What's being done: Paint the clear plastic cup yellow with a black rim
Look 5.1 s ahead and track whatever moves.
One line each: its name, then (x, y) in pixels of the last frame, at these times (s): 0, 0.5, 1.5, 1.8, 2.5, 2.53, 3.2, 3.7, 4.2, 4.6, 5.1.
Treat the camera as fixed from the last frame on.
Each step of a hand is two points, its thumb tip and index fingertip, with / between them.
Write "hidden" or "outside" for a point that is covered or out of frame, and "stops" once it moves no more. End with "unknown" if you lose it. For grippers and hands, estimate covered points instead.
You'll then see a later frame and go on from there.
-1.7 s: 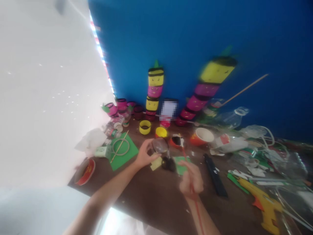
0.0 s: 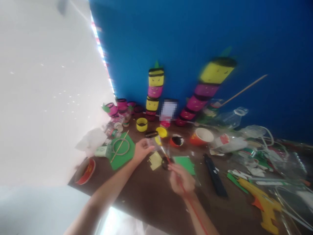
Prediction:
red-handled paintbrush: (183, 189) (182, 189) (182, 190) (184, 191) (187, 189) (187, 189) (177, 181) (121, 207) (142, 198) (206, 204) (201, 167)
left hand: (154, 147)/(151, 141) (155, 147)/(152, 141) (157, 150)/(154, 143) (157, 150)/(154, 143) (157, 149)/(153, 143) (157, 149)/(153, 143) (159, 152)/(154, 144) (156, 151)/(153, 145) (157, 151)/(153, 145) (157, 149)/(152, 143) (150, 141)/(146, 137)
right hand: (174, 171)/(170, 167) (173, 172)/(170, 169) (174, 169)/(170, 165) (175, 171)/(171, 169) (179, 173)/(177, 168) (180, 173)/(178, 168) (171, 171)/(167, 162) (103, 222)/(104, 226) (125, 205)/(129, 212) (182, 203)/(183, 198) (186, 153)/(181, 150)

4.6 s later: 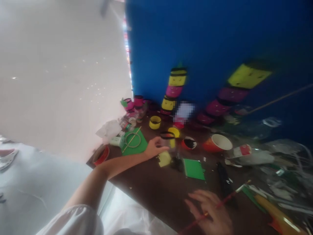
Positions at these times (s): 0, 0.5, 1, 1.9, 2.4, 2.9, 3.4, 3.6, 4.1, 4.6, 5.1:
clear plastic cup with black rim: (168, 140) (162, 136) (163, 134) (165, 137) stops
red-handled paintbrush: (215, 208) (215, 173) (197, 149) (211, 172) (196, 182) (194, 182) (192, 180) (193, 180) (192, 179) (191, 181) (192, 183)
left hand: (169, 148)/(165, 142) (162, 139)/(159, 135) (163, 139)/(160, 136) (164, 140)/(163, 136) (166, 145)/(163, 138) stops
right hand: (190, 202)/(191, 198) (201, 156)/(195, 153) (186, 141)/(182, 139) (201, 160)/(198, 155) (184, 164)/(183, 165) (182, 164)/(181, 163) stops

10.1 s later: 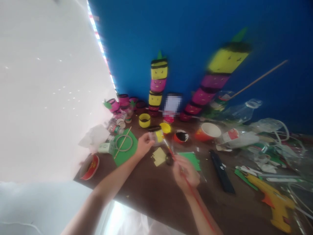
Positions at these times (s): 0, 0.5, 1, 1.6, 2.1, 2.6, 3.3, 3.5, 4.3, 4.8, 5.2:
left hand: (153, 141)/(153, 135) (154, 142)/(153, 136) (156, 143)/(154, 136) (156, 142)/(153, 136) (153, 139)/(151, 134) (155, 140)/(151, 135) (159, 145)/(152, 138) (159, 145)/(152, 138) (159, 145)/(152, 139) (158, 144)/(152, 139) (156, 142)/(150, 138)
right hand: (176, 163)/(175, 163) (175, 163)/(174, 164) (173, 162)/(172, 161) (171, 162)/(170, 162) (175, 164)/(174, 166) (177, 163)/(175, 161) (171, 164)/(168, 159) stops

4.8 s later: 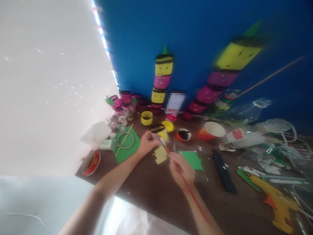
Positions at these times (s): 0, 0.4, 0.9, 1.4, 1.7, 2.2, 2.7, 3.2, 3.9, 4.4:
clear plastic cup with black rim: (159, 134) (159, 133) (156, 132) (153, 128) (152, 127) (156, 131) (160, 134) stops
red-handled paintbrush: (185, 180) (185, 180) (188, 183) (198, 157) (189, 140) (208, 149) (194, 181) (190, 184) stops
left hand: (161, 142)/(154, 137) (158, 140)/(153, 136) (155, 136)/(152, 132) (151, 133)/(151, 129) (148, 131)/(148, 130) (152, 134)/(151, 131) (159, 142)/(154, 136) (159, 142)/(155, 137) stops
right hand: (172, 161)/(169, 157) (172, 161)/(169, 158) (176, 162)/(174, 160) (181, 140)/(180, 138) (174, 132)/(172, 132) (184, 134)/(183, 134) (183, 161)/(180, 157) (177, 163)/(174, 160) (179, 165)/(175, 162) (180, 165)/(175, 164)

